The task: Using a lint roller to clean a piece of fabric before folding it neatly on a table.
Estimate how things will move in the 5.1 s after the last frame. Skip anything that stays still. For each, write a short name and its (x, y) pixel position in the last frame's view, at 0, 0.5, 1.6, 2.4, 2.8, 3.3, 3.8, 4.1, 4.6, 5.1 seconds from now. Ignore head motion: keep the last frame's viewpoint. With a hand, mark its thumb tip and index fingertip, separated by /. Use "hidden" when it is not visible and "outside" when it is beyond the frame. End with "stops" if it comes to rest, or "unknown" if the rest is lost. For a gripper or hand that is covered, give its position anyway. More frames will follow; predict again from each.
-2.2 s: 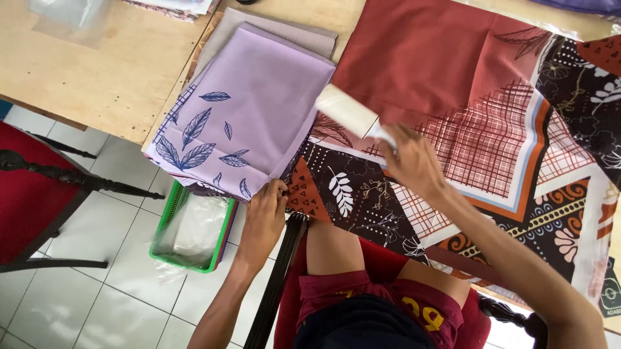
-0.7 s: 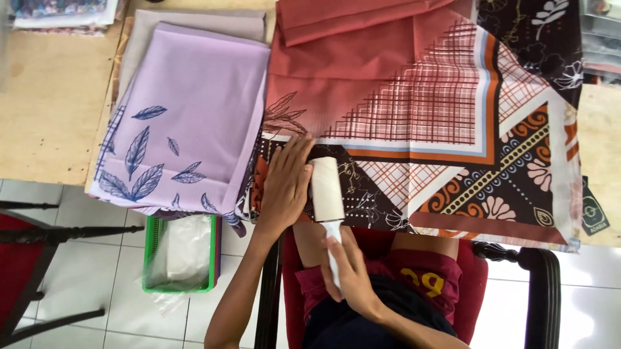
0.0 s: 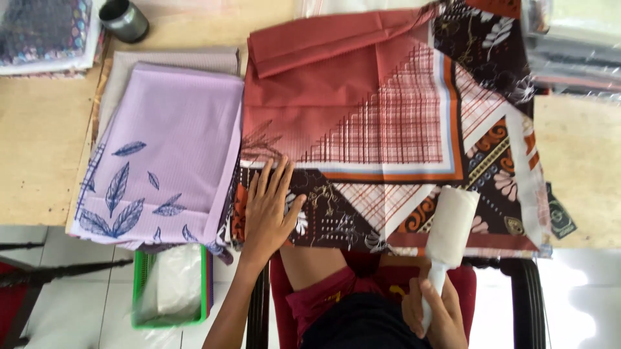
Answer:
white lint roller: (449, 236) (387, 168) (404, 150) (365, 126) (367, 205) (367, 148) (385, 241) (386, 127) (308, 133) (311, 235)
left hand: (305, 196)/(293, 161) (331, 72)/(327, 74) (361, 215)/(368, 172) (351, 83)/(369, 74) (373, 109)/(381, 77) (375, 110)/(381, 77) (384, 132)/(394, 91) (402, 254)/(419, 208) (306, 172)/(302, 152) (269, 130)/(275, 121)
right hand: (422, 275)/(416, 280) (391, 211)/(387, 208) (428, 180)/(427, 173) (397, 133)/(393, 115) (418, 206)/(395, 194) (403, 159)/(399, 142) (431, 244)/(421, 238) (421, 150)/(411, 139) (341, 142)/(336, 129) (353, 230)/(341, 221)

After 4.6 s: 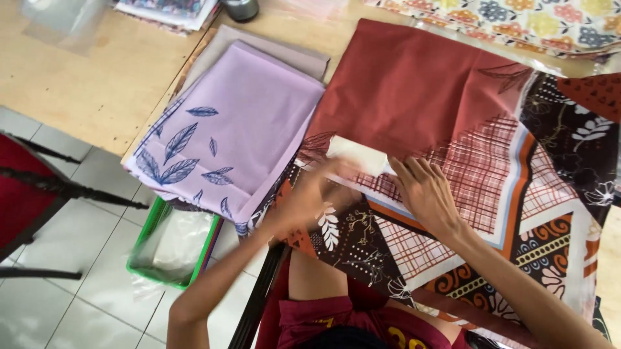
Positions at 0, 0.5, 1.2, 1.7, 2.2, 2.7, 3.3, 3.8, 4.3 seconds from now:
white lint roller: (363, 158) (334, 258) (324, 166) (287, 273) (303, 247) (316, 227) (452, 273) (480, 304) (553, 339)
left hand: (358, 197)/(360, 177) (328, 143)/(336, 136) (309, 246)/(316, 214) (278, 215)/(284, 217) (303, 168)/(323, 166) (295, 185)/(313, 174) (337, 207)/(332, 170) (349, 218)/(350, 177) (349, 223)/(348, 178)
right hand: (392, 178)/(391, 164) (378, 269)/(368, 255) (367, 175)/(354, 167) (334, 277)/(321, 261) (345, 271)/(335, 249) (302, 268)/(293, 274) (430, 314)/(424, 319) outside outside

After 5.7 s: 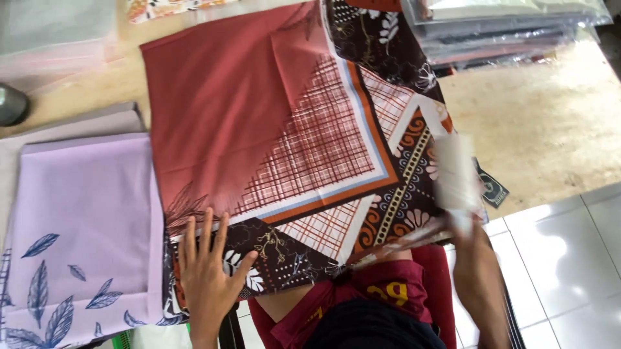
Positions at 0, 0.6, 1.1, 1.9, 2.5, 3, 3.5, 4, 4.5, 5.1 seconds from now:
white lint roller: (457, 180) (384, 229) (514, 197) (312, 163) (340, 275) (336, 250) (350, 172) (351, 171) (439, 139) (404, 143)
left hand: (257, 254)/(226, 212) (259, 252)/(226, 212) (258, 252)/(225, 211) (267, 124)/(292, 119) (288, 141)/(296, 125) (292, 142)/(296, 124) (297, 139)/(298, 130) (299, 143)/(301, 122) (299, 145)/(298, 122) (304, 152)/(300, 123)
right hand: (462, 233)/(465, 218) (409, 276)/(401, 265) (514, 240)/(498, 248) (347, 165)/(336, 153) (379, 261)/(362, 251) (379, 259)/(363, 242) (381, 217)/(367, 214) (372, 217)/(361, 215) (442, 181)/(432, 177) (417, 187)/(407, 184)

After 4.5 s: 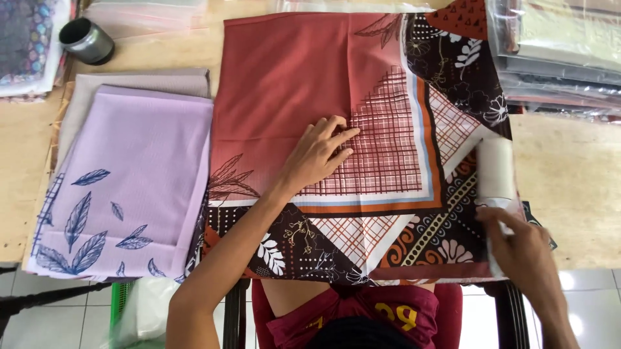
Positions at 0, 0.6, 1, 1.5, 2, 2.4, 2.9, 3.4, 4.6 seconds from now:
white lint roller: (496, 179) (456, 174) (489, 171) (336, 177) (339, 306) (355, 160) (345, 299) (300, 157) (288, 299)
left hand: (352, 151)/(357, 128) (355, 158)/(358, 129) (335, 131)/(339, 121) (321, 142)/(325, 122) (324, 140)/(327, 122) (319, 135)/(323, 116) (317, 133)/(322, 116) (268, 105)/(272, 100) (254, 101)/(266, 90)
right hand: (489, 222)/(478, 215) (459, 221)/(449, 216) (499, 225)/(487, 221) (369, 189)/(366, 176) (379, 297)/(366, 284) (389, 174)/(385, 159) (386, 298)/(374, 281) (329, 168)/(329, 156) (328, 275)/(316, 278)

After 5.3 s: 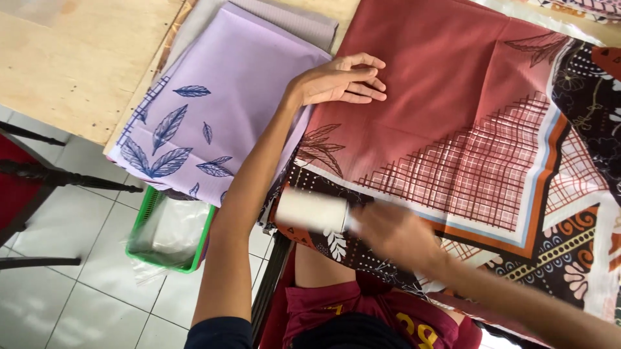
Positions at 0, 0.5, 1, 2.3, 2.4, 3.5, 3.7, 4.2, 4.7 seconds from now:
white lint roller: (318, 212) (339, 247) (381, 246) (585, 345) outside (428, 262) (469, 275) (606, 338) (458, 190)
left hand: (375, 72)/(383, 70) (375, 78)/(363, 87) (351, 196)/(365, 170) (354, 207)/(351, 163) (353, 206)/(350, 163) (409, 242)/(417, 197) (410, 243)/(414, 195) (410, 246)/(415, 197) (435, 168)/(453, 137)
right hand: (363, 218)/(352, 217) (336, 307)/(336, 267) (374, 289)/(368, 309) outside outside (433, 311)/(410, 295) (434, 340)/(455, 322) outside (450, 241)/(444, 229)

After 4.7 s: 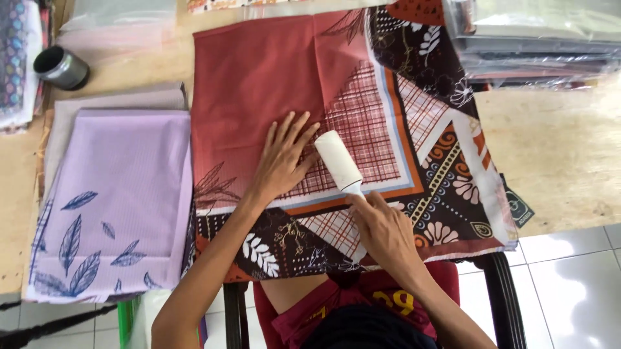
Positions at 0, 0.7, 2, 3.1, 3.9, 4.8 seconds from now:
white lint roller: (341, 166) (492, 128) (404, 174) (471, 169) (446, 172) (463, 176)
left hand: (319, 156)/(319, 126) (321, 158)/(315, 121) (321, 159)/(314, 121) (322, 159)/(315, 121) (317, 158)/(311, 122) (329, 179)/(322, 155)
right hand: (356, 211)/(347, 203) (485, 169)/(474, 170) (419, 215)/(411, 208) (475, 213)/(466, 203) (449, 219)/(439, 209) (460, 223)/(453, 215)

